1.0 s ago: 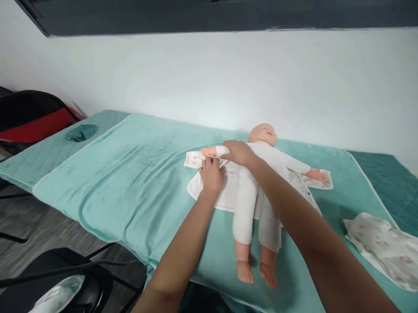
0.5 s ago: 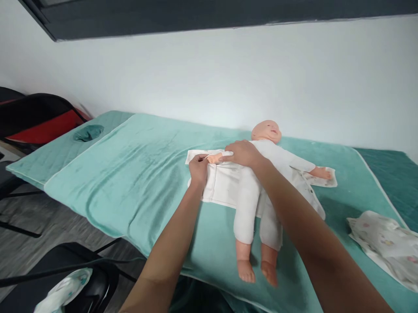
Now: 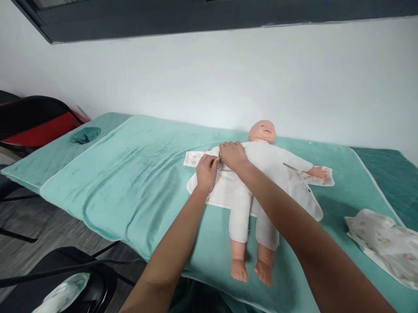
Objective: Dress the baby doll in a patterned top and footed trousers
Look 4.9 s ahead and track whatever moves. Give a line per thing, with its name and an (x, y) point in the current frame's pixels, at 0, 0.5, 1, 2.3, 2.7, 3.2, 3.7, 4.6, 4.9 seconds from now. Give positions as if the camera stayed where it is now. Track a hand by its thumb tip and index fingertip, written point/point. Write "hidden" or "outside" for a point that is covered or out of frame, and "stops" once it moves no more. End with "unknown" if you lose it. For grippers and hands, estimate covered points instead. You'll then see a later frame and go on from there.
baby doll: (258, 181) (259, 182) (256, 178) (252, 180) (253, 181) (253, 182) (245, 180) (238, 181) (246, 181)
patterned baby top: (255, 184) (256, 183) (254, 184) (265, 182) (260, 181) (261, 177) (258, 175) (255, 173) (260, 173)
left hand: (217, 159)/(218, 161) (211, 162)/(212, 162) (217, 159)/(218, 160) (262, 156)/(257, 159) (246, 155)/(251, 152) (279, 155)/(275, 156) (291, 164)/(296, 163) (273, 160)/(277, 153) (280, 158)/(286, 159)
right hand: (222, 154)/(222, 151) (259, 153)/(258, 147) (281, 160)/(286, 154) (278, 163)/(276, 155) (277, 164)/(276, 157) (311, 163)/(315, 160) (307, 176)/(309, 181) (330, 160)/(322, 166) (287, 175)/(281, 165)

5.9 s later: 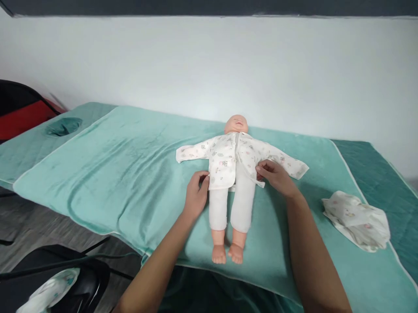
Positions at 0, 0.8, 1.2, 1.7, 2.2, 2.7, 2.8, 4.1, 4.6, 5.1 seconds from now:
left hand: (207, 178)/(210, 174) (204, 189)/(206, 192) (206, 190)/(207, 185) (189, 173)/(185, 160) (175, 160)/(177, 148) (178, 162)/(180, 150) (178, 160)/(180, 150) (219, 149)/(227, 152) (200, 140)/(206, 138) (185, 156)/(181, 146)
right hand: (256, 167)/(259, 173) (264, 194)/(264, 188) (264, 195)/(263, 182) (248, 191)/(241, 175) (251, 191)/(247, 180) (242, 141)/(245, 145) (243, 139)/(244, 143) (261, 157)/(251, 157) (283, 149)/(270, 146) (311, 164)/(327, 160)

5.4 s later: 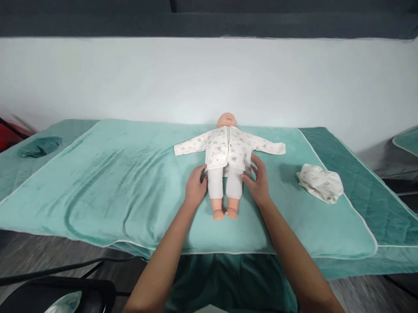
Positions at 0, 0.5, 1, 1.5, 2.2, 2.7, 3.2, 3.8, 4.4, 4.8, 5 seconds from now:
patterned baby trousers: (321, 183) (321, 183) (321, 183) (321, 183) (321, 183) (317, 180) (297, 173) (224, 186) (155, 230) (160, 223) (179, 213)
left hand: (206, 176)/(208, 166) (210, 175)/(208, 164) (211, 157)/(212, 160) (200, 160)/(201, 153) unknown
right hand: (242, 175)/(252, 158) (256, 174)/(255, 161) (250, 157)/(248, 160) (257, 160)/(262, 153) (268, 179)/(270, 167) (320, 186)/(328, 186) (293, 179)/(291, 170) (229, 185)/(228, 182) (212, 203)/(216, 180) (177, 166)/(216, 162) (192, 115)/(236, 143)

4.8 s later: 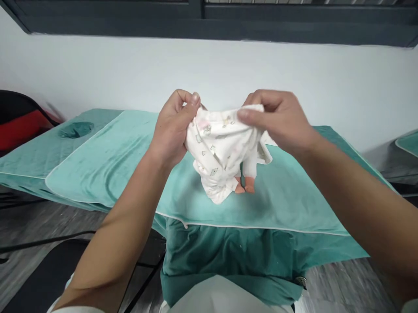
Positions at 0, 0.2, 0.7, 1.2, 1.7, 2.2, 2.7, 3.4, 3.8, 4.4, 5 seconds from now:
patterned baby trousers: (221, 150) (229, 148) (227, 157) (231, 155) (234, 154) (240, 152) (246, 190) (245, 191) (239, 175) (236, 165) (237, 160)
left hand: (201, 93)/(195, 108) (220, 115)/(216, 124) (230, 115)/(232, 130) (236, 132)/(237, 131) (240, 135)/(241, 132) (239, 126)/(245, 129) (256, 174)/(253, 177) (258, 180)/(257, 178) (254, 162)/(253, 159) (242, 151)/(237, 151) (237, 151)/(233, 153)
right hand: (235, 115)/(252, 121) (248, 85)/(265, 109) (235, 138)/(233, 143) (236, 151)/(234, 150) (241, 147)/(236, 150) (252, 125)/(240, 129) (252, 189)/(249, 186) (259, 182)/(256, 175) (260, 161)/(256, 157) (251, 157)/(249, 149) (240, 150)/(239, 151)

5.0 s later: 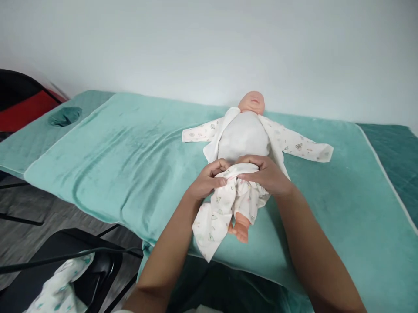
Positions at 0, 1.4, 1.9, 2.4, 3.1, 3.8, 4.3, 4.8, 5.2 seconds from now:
patterned baby trousers: (227, 202) (229, 197) (238, 192) (236, 194) (235, 199) (239, 221) (237, 220) (237, 213) (230, 210)
left hand: (229, 182)/(229, 174) (222, 171)/(227, 170) (226, 192)/(230, 186) (221, 174)/(231, 175) (228, 191)/(233, 185) (227, 248)/(228, 228) (213, 229)/(215, 233) (210, 211)/(211, 216) (207, 183)/(208, 188)
right hand: (237, 177)/(239, 173) (228, 197)/(227, 186) (234, 175)/(237, 172) (230, 194)/(225, 182) (231, 194)/(227, 182) (234, 207)/(239, 207) (230, 205)/(241, 207) (227, 209)/(232, 202) (229, 214)/(228, 199)

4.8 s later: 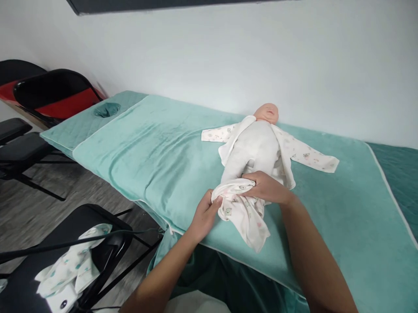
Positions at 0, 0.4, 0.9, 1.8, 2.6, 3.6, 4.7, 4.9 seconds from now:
patterned baby trousers: (242, 208) (235, 205) (236, 193) (240, 188) (245, 186) (245, 190) stops
left hand: (222, 195)/(221, 201) (222, 172)/(220, 179) (224, 165)/(220, 168) (223, 172)/(219, 178) (221, 182)/(217, 191) (227, 143)/(226, 146) (201, 145)/(201, 144) (204, 148)/(205, 143)
right hand: (237, 195)/(241, 192) (238, 198)/(237, 190) (237, 188)/(235, 182) (240, 176)/(236, 171) (262, 166)/(263, 159) (280, 160)/(284, 162) (325, 189)/(331, 186) (306, 182)/(307, 178)

